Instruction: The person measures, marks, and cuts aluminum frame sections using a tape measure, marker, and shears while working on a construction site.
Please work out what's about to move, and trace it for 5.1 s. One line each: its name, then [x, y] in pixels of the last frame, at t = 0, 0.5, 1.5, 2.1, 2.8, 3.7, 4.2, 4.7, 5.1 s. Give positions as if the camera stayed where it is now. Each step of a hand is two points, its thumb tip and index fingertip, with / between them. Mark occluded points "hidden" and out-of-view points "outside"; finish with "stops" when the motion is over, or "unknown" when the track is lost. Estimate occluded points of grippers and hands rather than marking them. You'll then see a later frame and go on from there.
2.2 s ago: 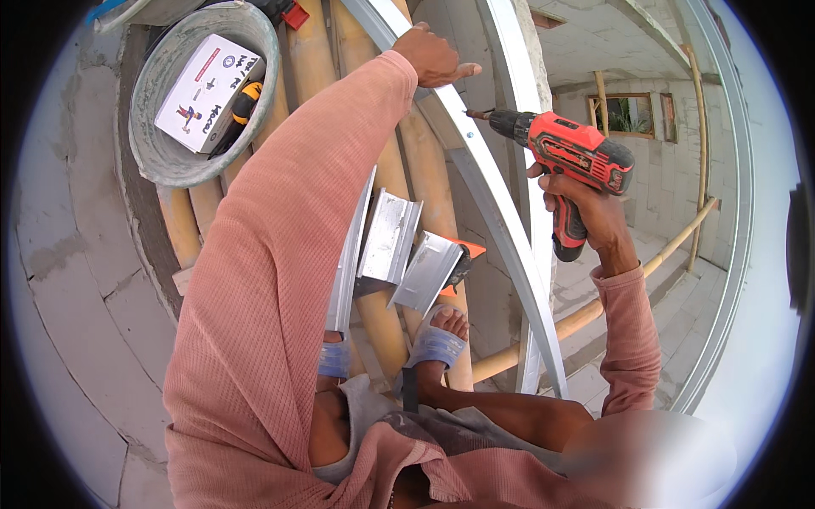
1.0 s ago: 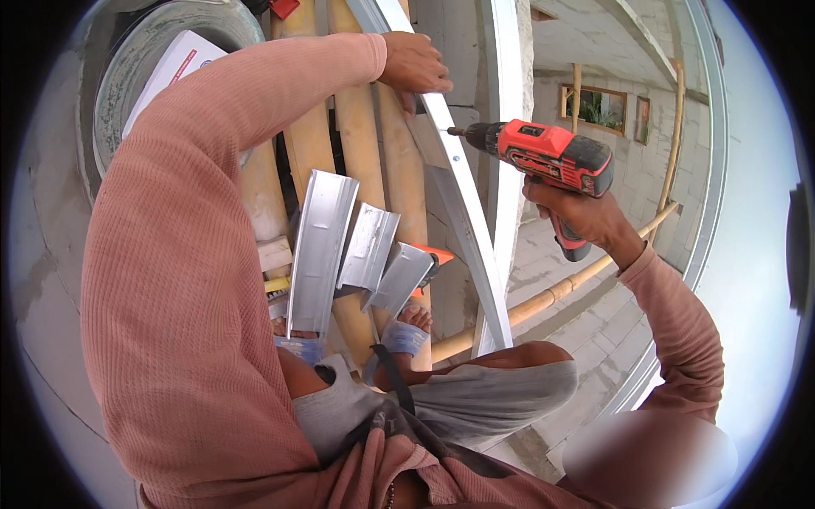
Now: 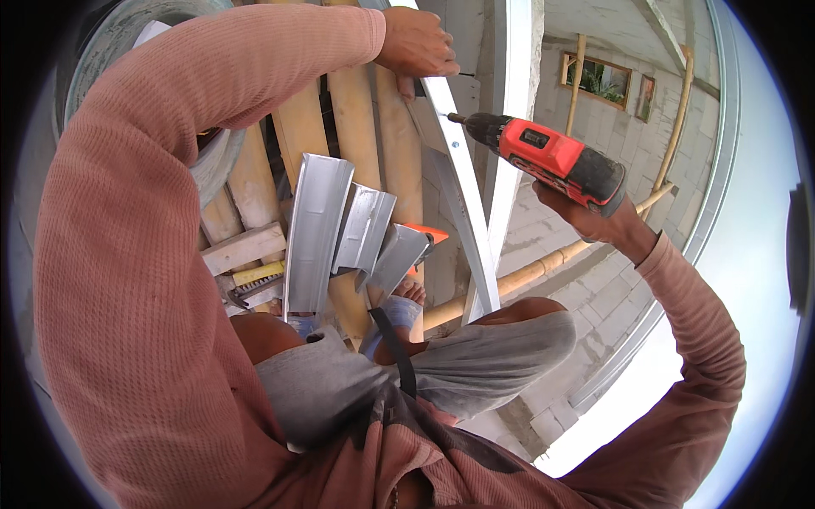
red and black cordless drill: [551, 155] [551, 156] [550, 158] [550, 150] [532, 146] [525, 316] [495, 326] [457, 316] [453, 316]
long aluminum frame rail: [447, 130] [450, 133] [448, 130] [451, 131] [439, 126] [440, 100] [424, 96] [429, 89] [451, 112]
left hand: [403, 94]/[429, 62] [402, 92]/[431, 63] [402, 92]/[430, 62] [405, 93]/[431, 63] [396, 93]/[422, 62] [423, 96]/[443, 45] [418, 89]/[428, 42] [444, 74]/[454, 23] [447, 334]/[464, 148]
right hand: [540, 195]/[536, 174] [548, 194]/[543, 147] [546, 194]/[534, 150] [553, 183]/[540, 143] [544, 172]/[517, 124] [502, 321]/[505, 298] [473, 335]/[469, 320] [438, 341]/[444, 312] [441, 346]/[458, 292]

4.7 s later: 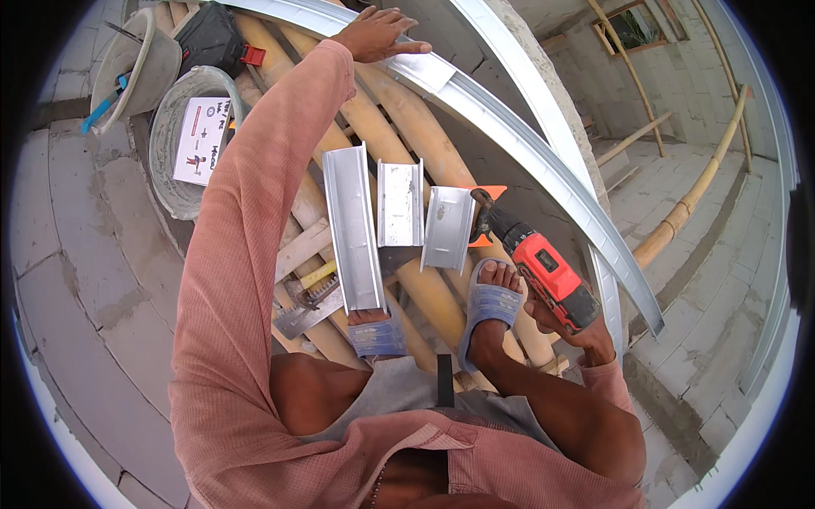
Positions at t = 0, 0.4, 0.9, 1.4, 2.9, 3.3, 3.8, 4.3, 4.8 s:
red and black cordless drill: [545, 271] [479, 219] [211, 173] [208, 166] stops
medium-length aluminum channel piece: [353, 229] [353, 229] [353, 229] [353, 229] [353, 229] [367, 213] [347, 207] [333, 223] [309, 204]
short aluminum channel piece: [447, 229] [447, 229] [447, 229] [447, 229] [447, 229] [457, 229] [464, 213] [414, 165] [411, 166]
short aluminum channel piece: [400, 204] [400, 204] [400, 204] [400, 204] [400, 204] [400, 204] [400, 204] [413, 214] [411, 223]
left hand: [429, 54]/[415, 19] [221, 59]/[275, 23] [160, 203]/[185, 195] [178, 187]/[186, 186] [348, 240]/[309, 222] [395, 264]/[345, 221] [369, 260]/[313, 221] [349, 258]/[299, 225] [310, 266]/[275, 211]
right hand: [530, 310]/[532, 275] [496, 282]/[471, 185] [232, 167]/[207, 147] [329, 126]/[293, 73] [510, 197]/[524, 167] [477, 213]/[481, 193] [489, 182]/[481, 167] [419, 130]/[431, 113] [441, 81]/[453, 62]

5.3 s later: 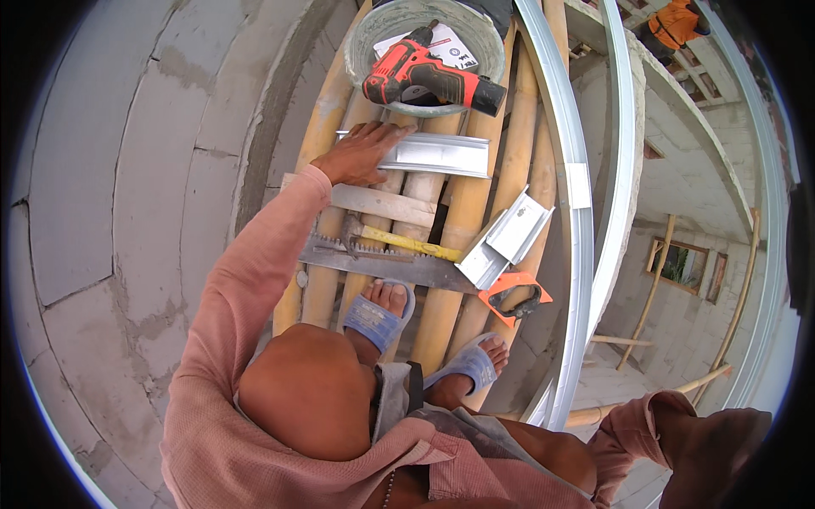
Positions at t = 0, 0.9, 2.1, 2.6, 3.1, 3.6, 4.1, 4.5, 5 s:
red and black cordless drill: [410, 70] [410, 70] [410, 70] [410, 70] [410, 70] [410, 70] [410, 70] [423, 64] [390, 59]
yellow and black tape measure: hidden hidden [490, 56] [430, 101] [319, 92] [318, 93] [321, 99] [319, 94] [320, 87]
left hand: [380, 178]/[410, 128] [360, 146]/[356, 142] [331, 67]/[333, 67] [389, 62]/[424, 65] [316, 73]/[309, 97] [313, 82]/[311, 104] [310, 93]/[311, 115] [309, 89]/[309, 110] [316, 82]/[315, 102]

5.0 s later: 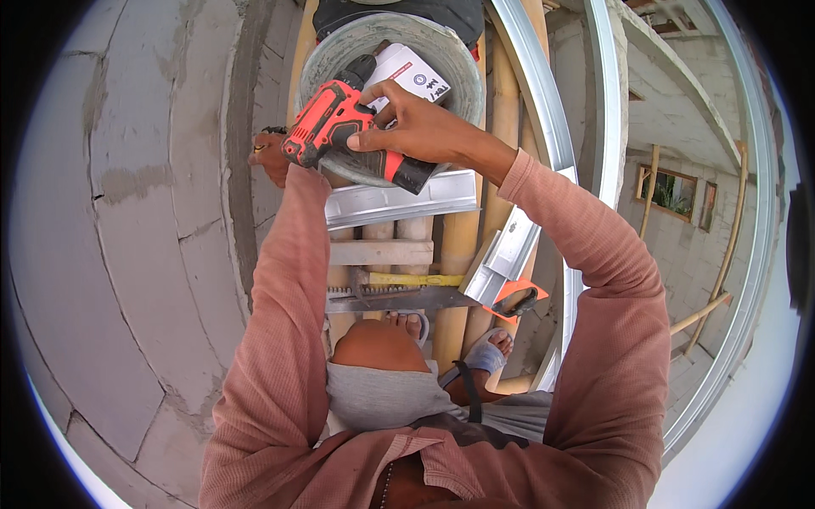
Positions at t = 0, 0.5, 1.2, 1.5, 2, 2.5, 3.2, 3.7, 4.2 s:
red and black cordless drill: [337, 122] [352, 112] [352, 112] [352, 112] [352, 112] [352, 112] [330, 99] [301, 84] [280, 102]
yellow and black tape measure: [267, 137] [269, 130] [270, 129] [271, 129] [271, 128] [274, 177] [299, 142] [269, 143] [249, 158]
white printed cardboard box: [407, 76] [407, 76] [407, 76] [407, 76] [407, 76] [407, 76] [409, 99] stops
left hand: [262, 137]/[268, 153] [260, 132]/[267, 146] [260, 128]/[267, 144] [262, 126]/[268, 143] [263, 124]/[267, 140] [248, 164]/[261, 149] [295, 92]/[293, 94] [245, 100]/[273, 93] [219, 121]/[252, 109]
right hand: [353, 141]/[363, 105] [436, 139]/[416, 140] [445, 136]/[434, 129] [440, 138]/[425, 134] [431, 144]/[417, 139] [426, 151]/[416, 144] [409, 158]/[391, 154] [384, 157]/[374, 150] [383, 151]/[379, 148]

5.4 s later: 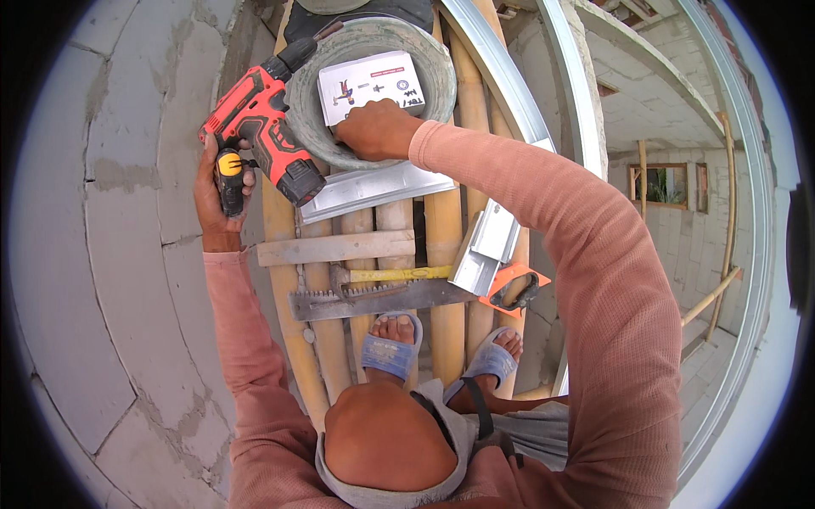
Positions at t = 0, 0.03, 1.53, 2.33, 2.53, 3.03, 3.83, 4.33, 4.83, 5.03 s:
red and black cordless drill: [256, 115] [257, 113] [304, 97] stops
yellow and black tape measure: [230, 178] [231, 177] [262, 147] [345, 272] [436, 309] [465, 337] [501, 329] [487, 345] [478, 317] [477, 299]
black marker with white cap: hidden hidden [540, 275] [529, 289] [523, 290] [487, 315] [489, 301] [492, 327] [567, 313] [575, 320]
left hand: [203, 139]/[230, 130] [205, 139]/[231, 130] [263, 99]/[278, 111] [332, 241]/[348, 230] [436, 280]/[443, 274] [483, 323]/[473, 326] [483, 297]/[494, 315] [487, 313]/[492, 333] [482, 328]/[486, 292] [486, 313]/[483, 271]
right hand: [356, 141]/[356, 139] [354, 140]/[354, 138] [543, 274]/[532, 257] [532, 282]/[523, 273] [525, 278]/[521, 270] [497, 303]/[495, 295] [493, 355]/[498, 300] [512, 324]/[507, 297] [551, 301]/[564, 287] [570, 298]/[562, 289]

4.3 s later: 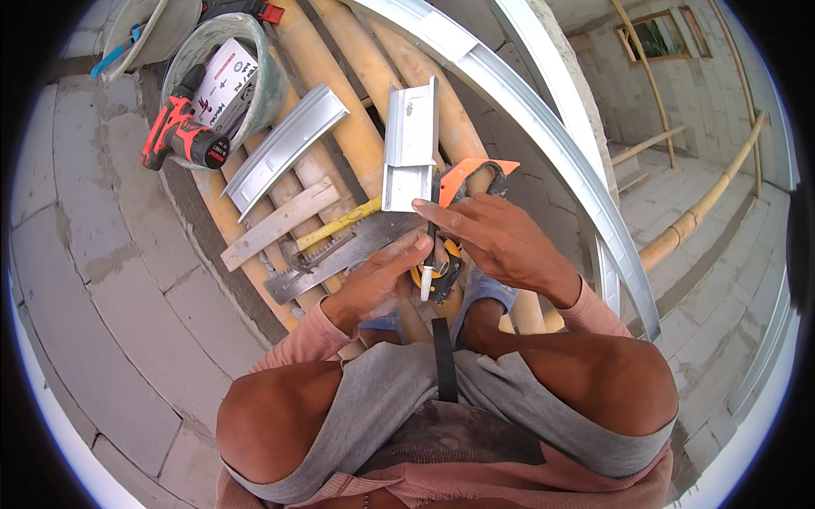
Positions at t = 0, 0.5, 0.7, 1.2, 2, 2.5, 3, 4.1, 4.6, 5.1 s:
yellow and black tape measure: [437, 271] [412, 242] [403, 221] [393, 214] [399, 263] [260, 293] [232, 223] [248, 205] stops
black marker with white cap: [429, 248] [530, 199] [545, 206] [532, 214] [464, 225] [398, 138] [368, 69] [356, 72] [322, 98] [299, 135]
left hand: [418, 234]/[443, 254] [413, 254]/[420, 208] [411, 234]/[408, 186] [393, 210]/[387, 192] [419, 270]/[412, 234] [270, 290]/[278, 282] [238, 219]/[244, 216] [252, 202]/[255, 198] stops
right hand: [461, 236]/[431, 207] [498, 191]/[512, 167] [517, 177]/[514, 169] [489, 184]/[478, 182] [418, 246]/[420, 247] [371, 168]/[392, 175] [351, 90]/[370, 91] [319, 87]/[346, 96] [282, 73]/[318, 113] [285, 159]/[282, 153]

